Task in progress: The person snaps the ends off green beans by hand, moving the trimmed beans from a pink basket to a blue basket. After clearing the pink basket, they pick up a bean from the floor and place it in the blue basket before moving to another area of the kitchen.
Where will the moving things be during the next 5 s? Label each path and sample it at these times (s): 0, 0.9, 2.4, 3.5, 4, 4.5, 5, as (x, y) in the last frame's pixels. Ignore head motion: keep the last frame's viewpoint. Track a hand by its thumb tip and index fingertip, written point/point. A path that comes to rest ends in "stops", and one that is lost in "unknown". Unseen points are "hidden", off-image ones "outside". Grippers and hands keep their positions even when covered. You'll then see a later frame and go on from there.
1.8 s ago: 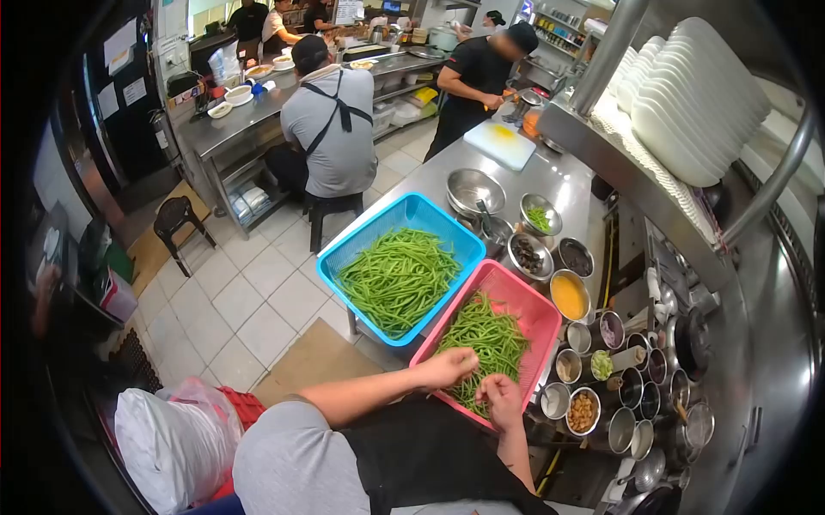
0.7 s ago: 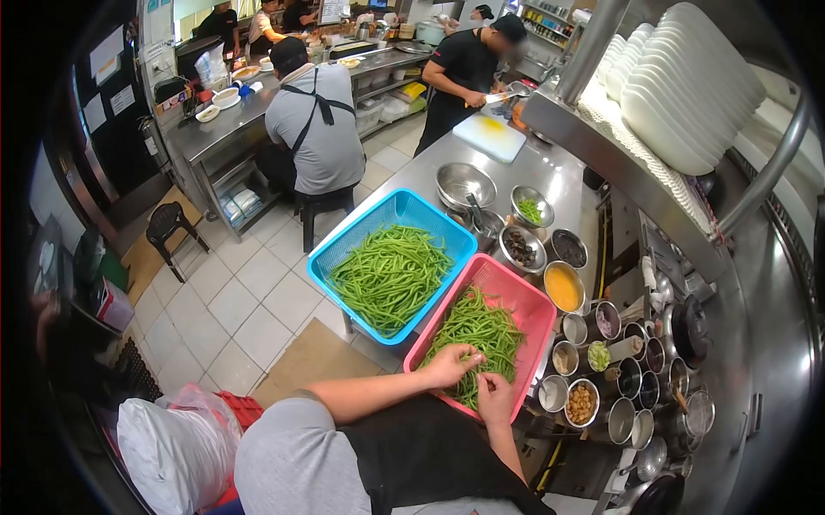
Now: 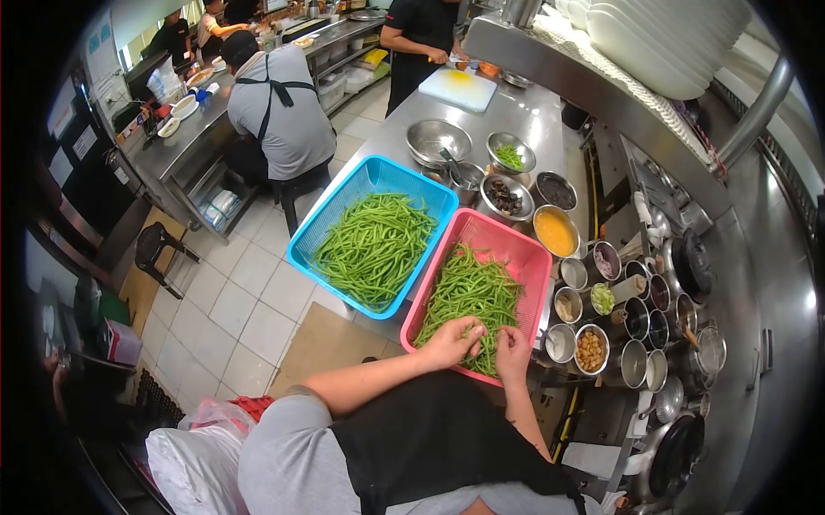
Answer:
small bunch of green beans: (472, 335) (469, 351) (468, 326) (472, 326) (464, 321) (456, 317) (464, 314)
left hand: (483, 329)/(485, 337) (482, 354)/(479, 357) (479, 316)/(485, 325) (485, 345)/(474, 345) (557, 309)/(552, 295) (468, 305)/(473, 320) (474, 306)/(480, 314)
right hand: (499, 332)/(500, 327) (484, 348)/(483, 350) (488, 357)/(488, 359) (486, 341)/(486, 341) (484, 327)/(492, 306) (499, 319)/(499, 319) (478, 340)/(477, 342)

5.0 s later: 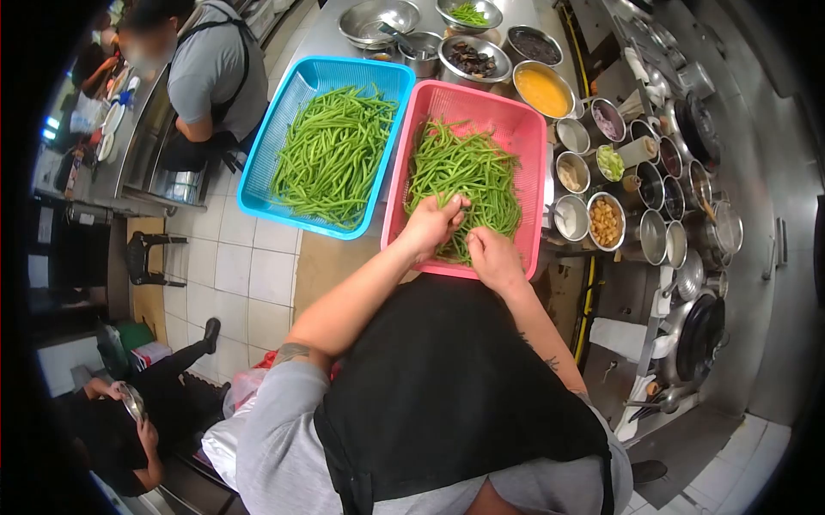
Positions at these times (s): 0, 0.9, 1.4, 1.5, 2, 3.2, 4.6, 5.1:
small bunch of green beans: (449, 209) (451, 246) (452, 220) (446, 217) (463, 229) (489, 279) (481, 234) (484, 233)
left hand: (458, 197)/(468, 205) (460, 213)/(478, 225) (454, 200)/(466, 206) (449, 197)/(463, 203) (479, 219)/(480, 233) (495, 232)/(498, 249) (495, 240)/(493, 252) (497, 238)/(494, 239)
right hand: (472, 237)/(473, 239) (499, 224)/(488, 214) (476, 242)/(474, 228) (474, 243)/(474, 233) (501, 225)/(508, 214) (511, 224)/(509, 210) (506, 241)/(503, 227) (503, 239)/(499, 237)

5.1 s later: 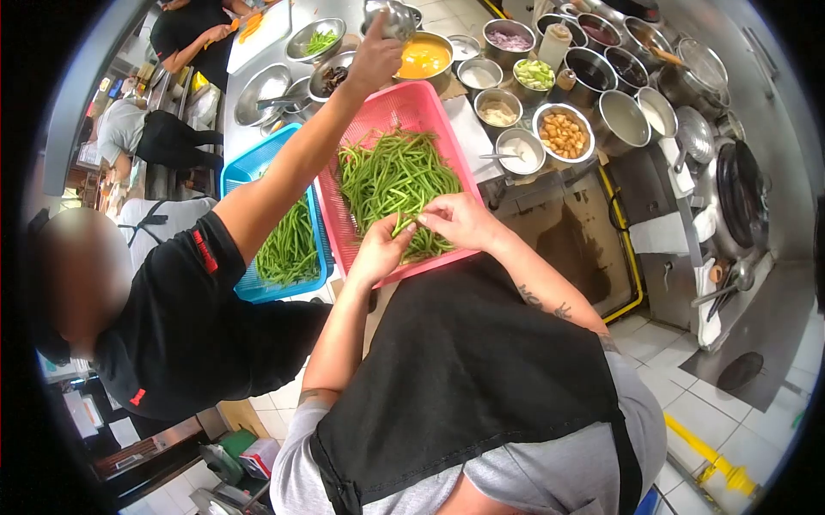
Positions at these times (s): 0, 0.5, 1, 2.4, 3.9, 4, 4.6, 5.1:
left hand: (415, 224)/(419, 225) (427, 223)/(427, 229) (426, 216)/(416, 216) (417, 234)/(405, 231) (357, 224)/(351, 208) (354, 224)/(349, 210) (359, 241)/(352, 229) (389, 235)/(390, 224)
right hand: (425, 221)/(425, 220) (441, 193)/(442, 193) (430, 225)/(439, 223) (422, 209)/(420, 201) (400, 208)/(388, 182) (399, 210)/(390, 180) (405, 224)/(416, 220) (399, 222)/(399, 221)

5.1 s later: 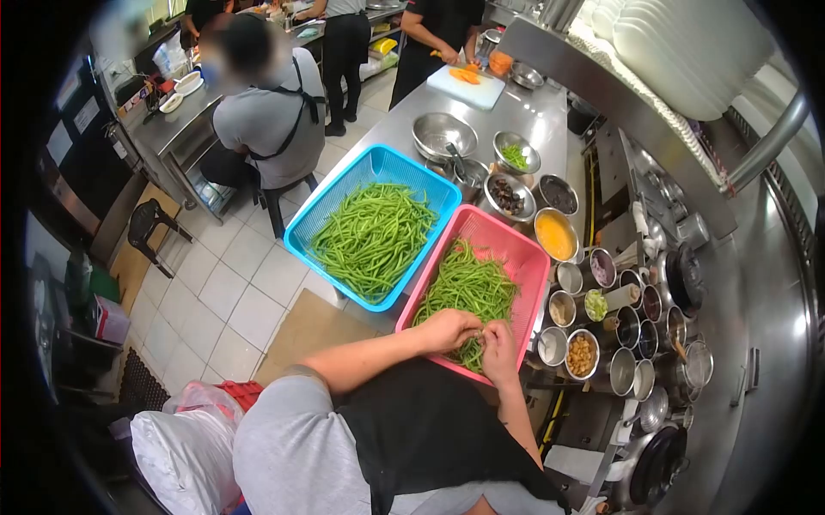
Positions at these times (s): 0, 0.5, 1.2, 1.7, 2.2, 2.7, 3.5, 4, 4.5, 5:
handful of green beans: hidden hidden hidden hidden hidden hidden (450, 324) (461, 318) (443, 336) (438, 339)
left hand: (475, 335)/(480, 328) (490, 303)/(495, 306) (449, 271)/(459, 282) (445, 280)/(458, 291) (442, 292)/(446, 299) (459, 293)/(462, 302) (452, 304)/(463, 311) (461, 293)/(473, 305) (449, 301)/(457, 315) (449, 310)/(458, 319)
right hand: (487, 332)/(485, 331) (482, 325)/(481, 321) (452, 337)/(450, 330) (449, 337)/(447, 332) (453, 336)/(452, 328) (455, 336)/(455, 334) (461, 342)/(460, 340) (462, 339)/(466, 338) (477, 326)/(480, 320) (473, 327)/(475, 329)

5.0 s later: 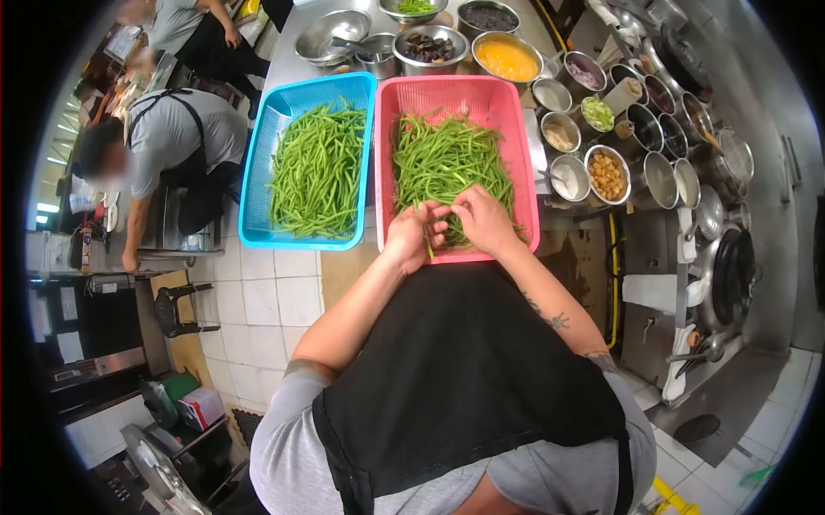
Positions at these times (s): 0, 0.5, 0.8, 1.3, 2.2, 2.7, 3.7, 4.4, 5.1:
handful of green beans: (428, 238) (419, 224) (426, 223) (427, 216) (423, 259) (437, 229) (446, 249) (440, 243) (428, 231)
left hand: (421, 202)/(438, 205) (418, 194)/(427, 195) (432, 203)/(440, 207) (442, 207)/(447, 217) (430, 211)/(433, 225) (433, 191)/(444, 199) (452, 218)/(460, 227) (454, 218)/(457, 226) (435, 200)/(436, 217)
right hand: (456, 207)/(461, 206) (452, 221)/(454, 220) (466, 197)/(464, 192) (455, 213)/(456, 211) (447, 186)/(449, 184) (460, 216)/(460, 213) (462, 213)/(460, 212) (460, 210)/(461, 207) (451, 241)/(454, 243)

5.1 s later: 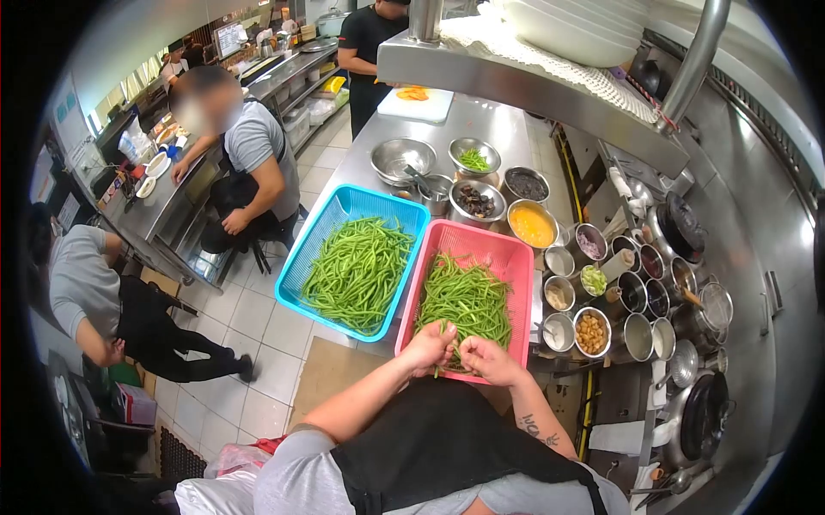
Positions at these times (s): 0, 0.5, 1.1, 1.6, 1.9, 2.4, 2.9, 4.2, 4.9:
handful of green beans: (445, 345) (427, 318) (447, 351) (455, 352) (459, 349) stops
left hand: (456, 324)/(453, 337) (434, 290)/(439, 302) (455, 327)/(463, 335) (462, 322)/(465, 333) (467, 321)/(468, 332) (469, 327)/(467, 344) (472, 339)/(467, 351) (459, 322)/(468, 325) (466, 326)/(470, 328)
right hand: (460, 356)/(462, 359) (485, 326)/(480, 327) (471, 335)/(473, 335) (468, 361)/(465, 361) (467, 367)/(463, 369) (480, 340)/(481, 333) (489, 332)/(490, 332) (473, 347)/(472, 344) (478, 344)/(473, 344)

